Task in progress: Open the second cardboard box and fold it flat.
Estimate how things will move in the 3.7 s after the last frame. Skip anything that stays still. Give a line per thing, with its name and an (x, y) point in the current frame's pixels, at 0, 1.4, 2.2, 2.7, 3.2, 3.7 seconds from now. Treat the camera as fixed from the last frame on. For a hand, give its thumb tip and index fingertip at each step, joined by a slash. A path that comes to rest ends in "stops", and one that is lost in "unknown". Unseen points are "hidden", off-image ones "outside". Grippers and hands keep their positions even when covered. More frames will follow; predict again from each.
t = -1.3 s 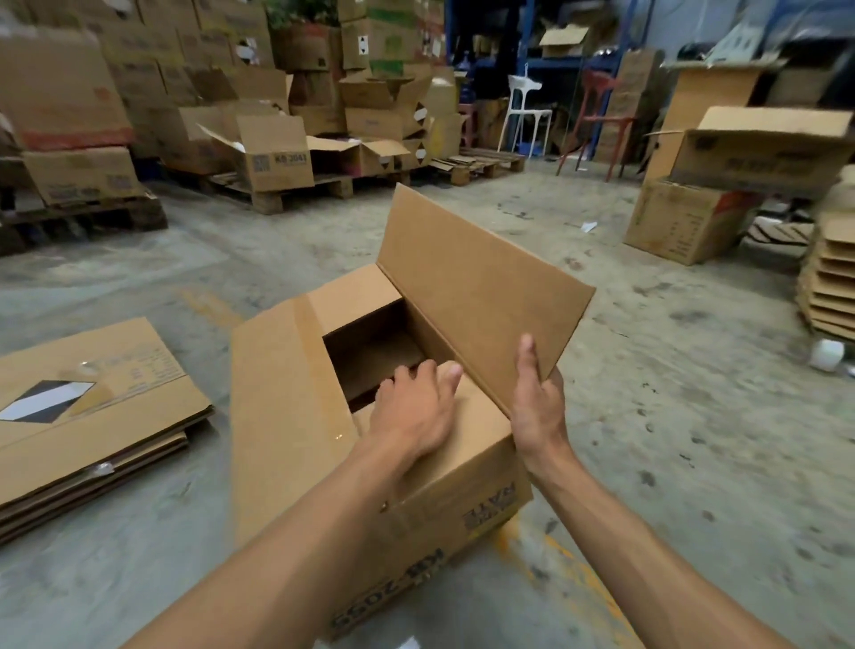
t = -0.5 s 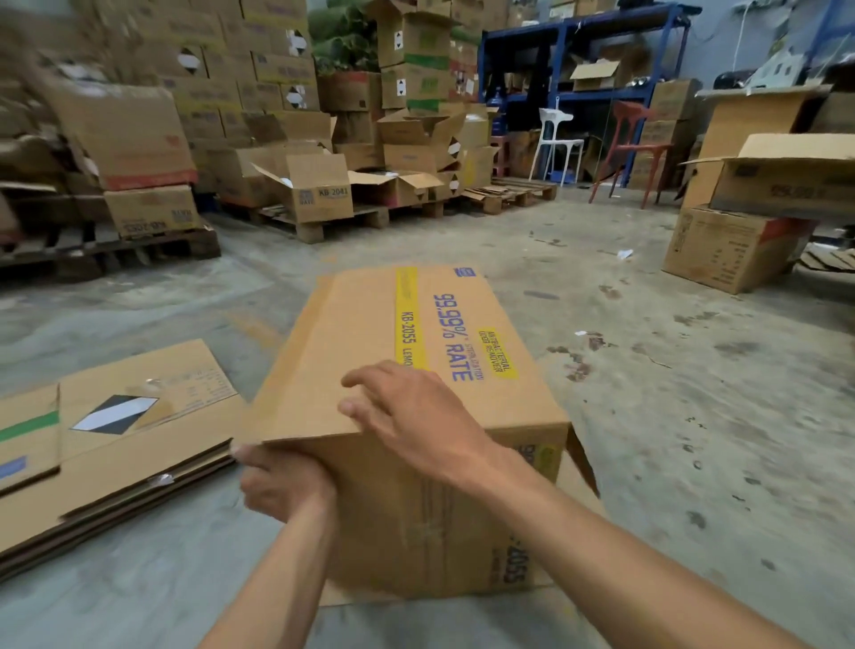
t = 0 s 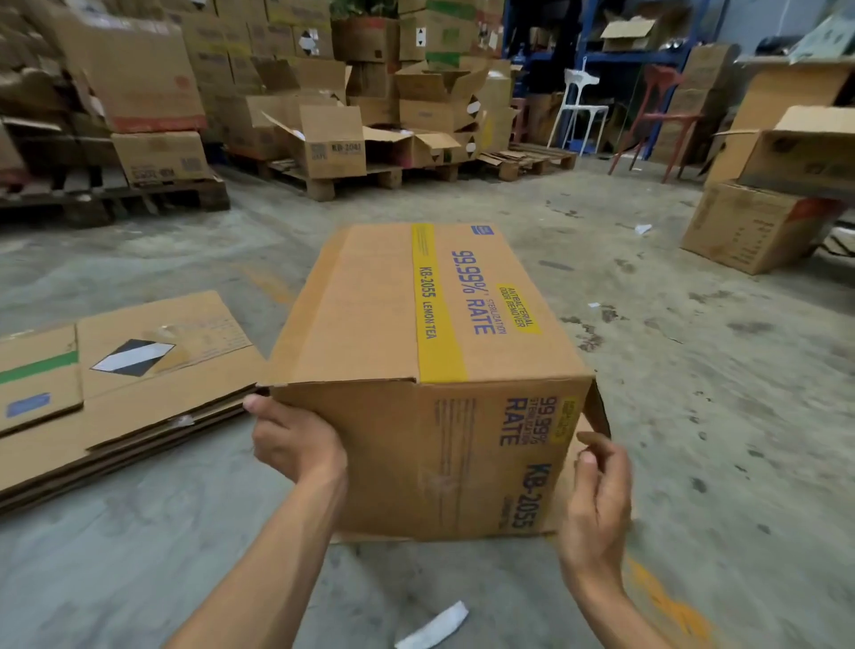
brown cardboard box with yellow stripe: (427, 375) (485, 380) (518, 367) (522, 359) (497, 334) (497, 338)
left hand: (244, 403)/(298, 411) (230, 351)/(305, 355) (452, 350)/(477, 379) (395, 280)/(398, 287) (407, 278)/(414, 295) (375, 296)/(387, 311)
right hand: (588, 448)/(577, 433) (676, 424)/(709, 432) (534, 318)/(539, 301) (473, 403)/(465, 353) (656, 357)/(613, 318) (483, 346)/(485, 355)

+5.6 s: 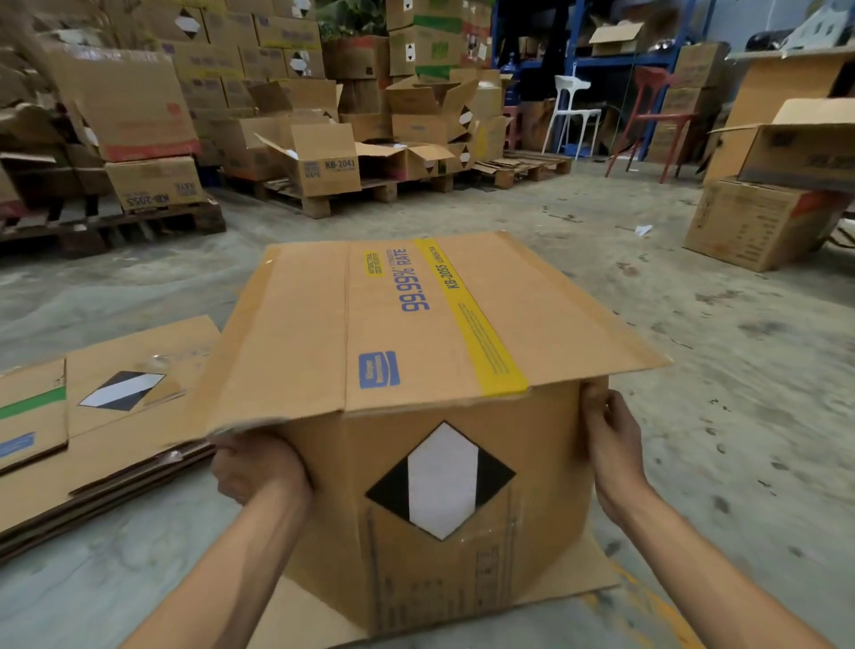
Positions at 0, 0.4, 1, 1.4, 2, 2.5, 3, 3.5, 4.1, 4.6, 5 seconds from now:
brown cardboard box with yellow stripe: (421, 415) (429, 420) (416, 457) (436, 433) (536, 431) (503, 477) (505, 484) (502, 487) (512, 478) (511, 468) (508, 421)
left hand: (223, 438)/(246, 445) (219, 438)/(250, 429) (306, 446)/(276, 472) (343, 413)/(348, 430) (472, 429)/(468, 440) (438, 542)/(433, 494) (463, 522)/(453, 478) (492, 464)/(484, 437) (458, 467)/(461, 455) (384, 621)/(400, 495) (345, 607)/(419, 472)
right hand: (589, 379)/(574, 397) (582, 394)/(612, 406) (509, 483)/(524, 444) (463, 444)/(481, 411) (586, 534)/(544, 477) (643, 615)/(602, 560) (561, 526)/(574, 483) (539, 459)/(550, 425) (547, 641)/(525, 522) (578, 571)/(558, 523) (604, 465)/(595, 458)

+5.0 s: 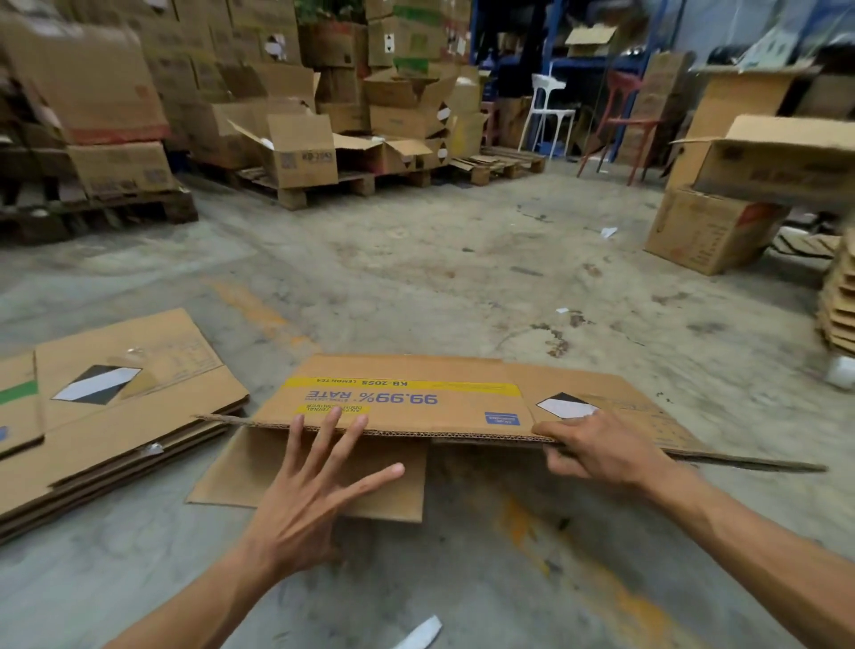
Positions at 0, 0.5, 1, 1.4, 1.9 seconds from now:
brown cardboard box with yellow stripe: (474, 412) (488, 366) (210, 283) outside outside
left hand: (326, 579)/(394, 457) (364, 394)/(363, 365) (21, 349)/(15, 310) outside outside
right hand: (555, 449)/(549, 443) (579, 400)/(577, 391) (319, 302)/(320, 306) outside (5, 493)/outside

